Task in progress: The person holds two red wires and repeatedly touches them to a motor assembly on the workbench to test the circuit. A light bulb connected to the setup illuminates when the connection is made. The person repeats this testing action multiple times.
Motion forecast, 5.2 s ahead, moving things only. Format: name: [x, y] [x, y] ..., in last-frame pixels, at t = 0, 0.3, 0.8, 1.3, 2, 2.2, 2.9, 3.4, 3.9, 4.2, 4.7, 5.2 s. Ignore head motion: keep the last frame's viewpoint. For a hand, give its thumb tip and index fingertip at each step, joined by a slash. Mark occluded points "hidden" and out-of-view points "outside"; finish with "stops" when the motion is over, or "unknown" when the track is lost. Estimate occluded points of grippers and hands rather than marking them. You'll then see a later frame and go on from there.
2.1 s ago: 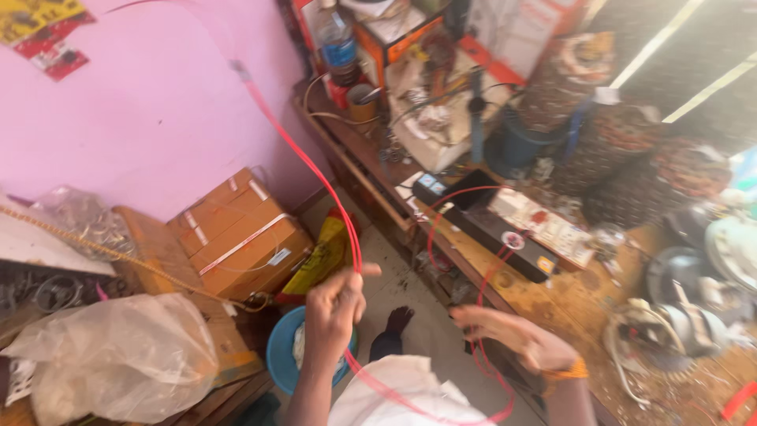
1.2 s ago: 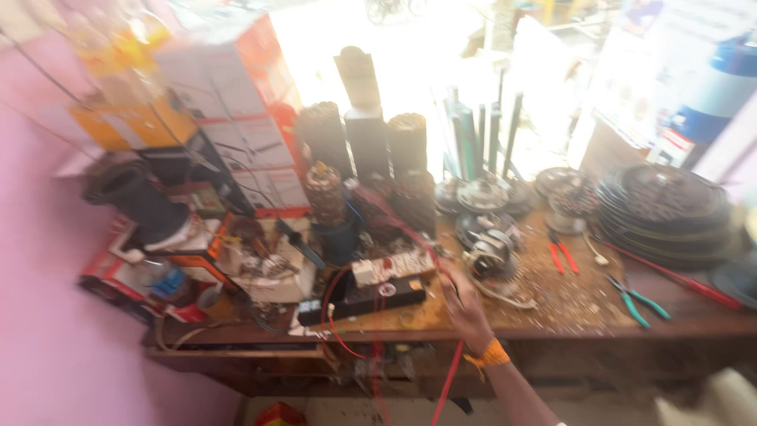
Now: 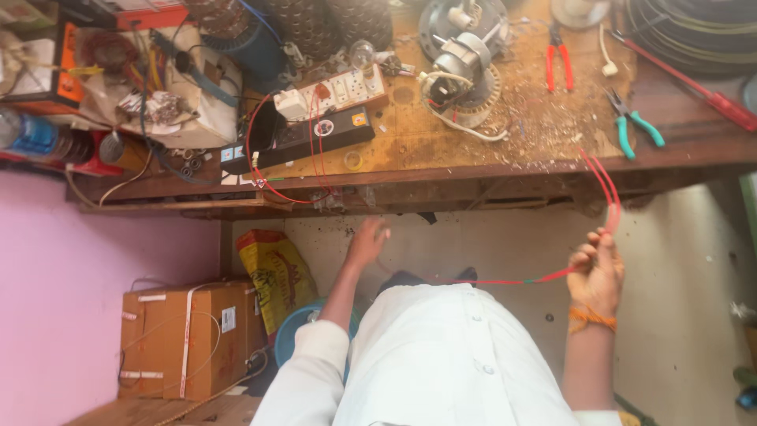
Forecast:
red test wire: [609, 219] [660, 229] [645, 166] [635, 75] [634, 54] [704, 9] [571, 117] [550, 150] [543, 148] stops
red test wire: [616, 219] [668, 228] [652, 165] [661, 72] [657, 47] [728, 19] [690, 40] [654, 59] [653, 54] [635, 56] [592, 60] [582, 60]
left hand: [387, 233]/[387, 220] [374, 102]/[363, 109] [379, 75]/[374, 84] [574, 92]/[578, 95] [547, 118]/[525, 110] [498, 183]/[483, 171] [579, 119]/[569, 109] [551, 153]/[546, 146] [544, 150]/[537, 146] stops
right hand: [609, 239]/[603, 234] [659, 254]/[656, 251] [643, 186]/[639, 184] [643, 84]/[643, 85] [648, 63]/[648, 63] [698, 38]/[698, 38] [693, 49]/[681, 58] [656, 63]/[650, 52] [655, 57]/[647, 48] [638, 57]/[630, 54] [594, 61]/[588, 58] [585, 60]/[579, 59]

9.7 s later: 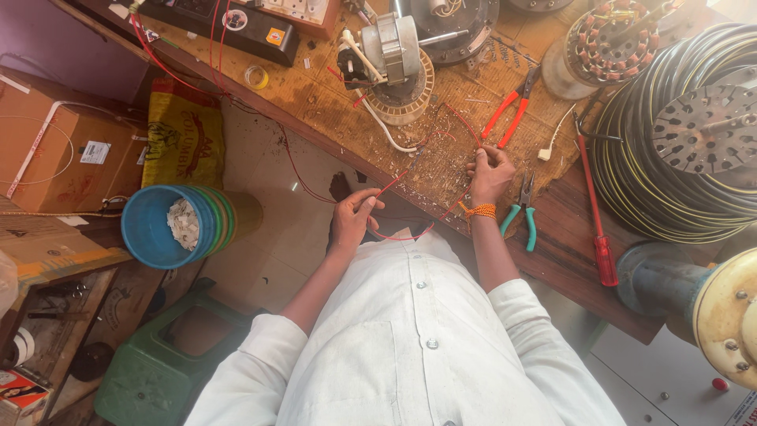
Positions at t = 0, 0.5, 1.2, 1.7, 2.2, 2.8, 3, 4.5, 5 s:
red test wire: [376, 198] [376, 197] [361, 199] [409, 223] [423, 199] [442, 189] [438, 190] [435, 186] [431, 185]
left hand: [373, 199]/[378, 192] [371, 198]/[378, 192] [360, 203]/[362, 195] [399, 230]/[405, 226] [419, 202]/[425, 202] [439, 192]/[444, 190] [435, 192]/[440, 190] [430, 190]/[435, 187] [428, 189]/[433, 187]

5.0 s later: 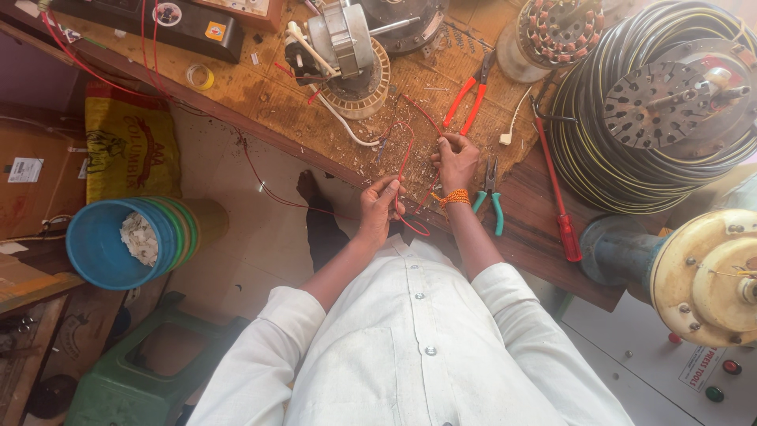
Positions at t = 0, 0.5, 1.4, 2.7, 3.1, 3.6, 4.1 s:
red test wire: [399, 178] [398, 180] [397, 183] [367, 146] stops
left hand: [396, 182]/[401, 180] [394, 183]/[399, 180] [394, 186]/[401, 183] [378, 109]/[387, 96] [369, 109]/[375, 104] [369, 105]/[377, 95] [367, 105]/[374, 97]

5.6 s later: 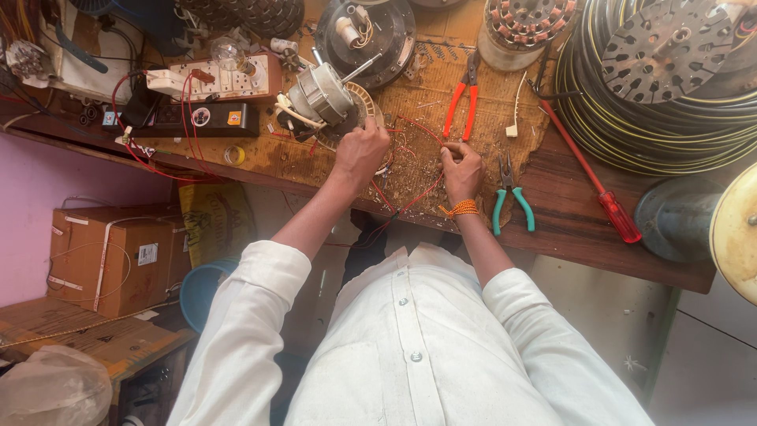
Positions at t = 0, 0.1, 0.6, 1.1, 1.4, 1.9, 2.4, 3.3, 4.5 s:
red test wire: [442, 144] [442, 145] [442, 146] [441, 146] [441, 147] [441, 147] [441, 147] [442, 147] [459, 162]
left hand: [368, 135]/[372, 108] [369, 136]/[371, 113] [369, 137]/[369, 135] stops
right hand: [444, 149]/[446, 147] [445, 148]/[446, 146] [444, 149]/[445, 147] [444, 149]/[445, 148] [443, 150]/[444, 148] [443, 150]/[444, 148] [443, 150]/[445, 149] [443, 150]/[445, 148] [460, 168]/[459, 162]

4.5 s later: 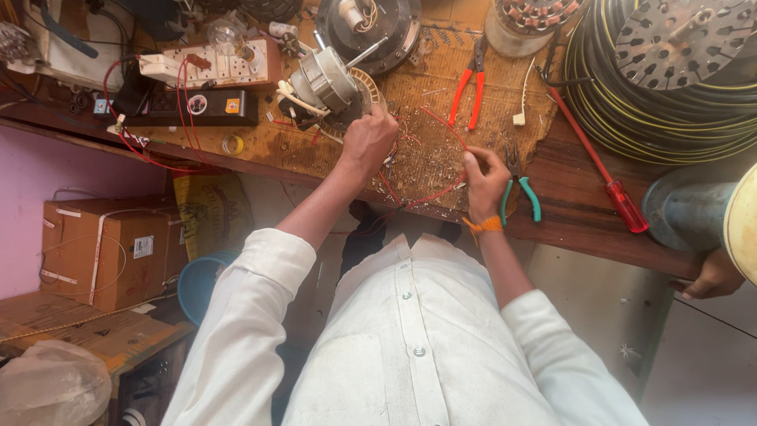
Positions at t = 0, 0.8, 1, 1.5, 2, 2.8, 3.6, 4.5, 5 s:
red test wire: [380, 173] [383, 179] [384, 180] [382, 179] [382, 175] [383, 173] [381, 178] [365, 215] [374, 225]
red test wire: [466, 150] [472, 186] [471, 185] [470, 185] [470, 185] [472, 185] [477, 189] [488, 186] [489, 184]
left hand: [378, 124]/[377, 124] [378, 127]/[378, 124] [378, 128]/[378, 124] [378, 125]/[379, 121] [380, 124]/[379, 123] [378, 122]/[379, 116] [374, 131]/[381, 105] [362, 218]/[366, 212] [372, 229]/[376, 224]
right hand: [467, 156]/[466, 151] [472, 191]/[473, 186] [471, 191]/[472, 186] [471, 191]/[472, 186] [471, 191]/[472, 185] [474, 189]/[475, 184] [478, 195]/[478, 188] [488, 192]/[490, 184] [487, 190]/[488, 184]

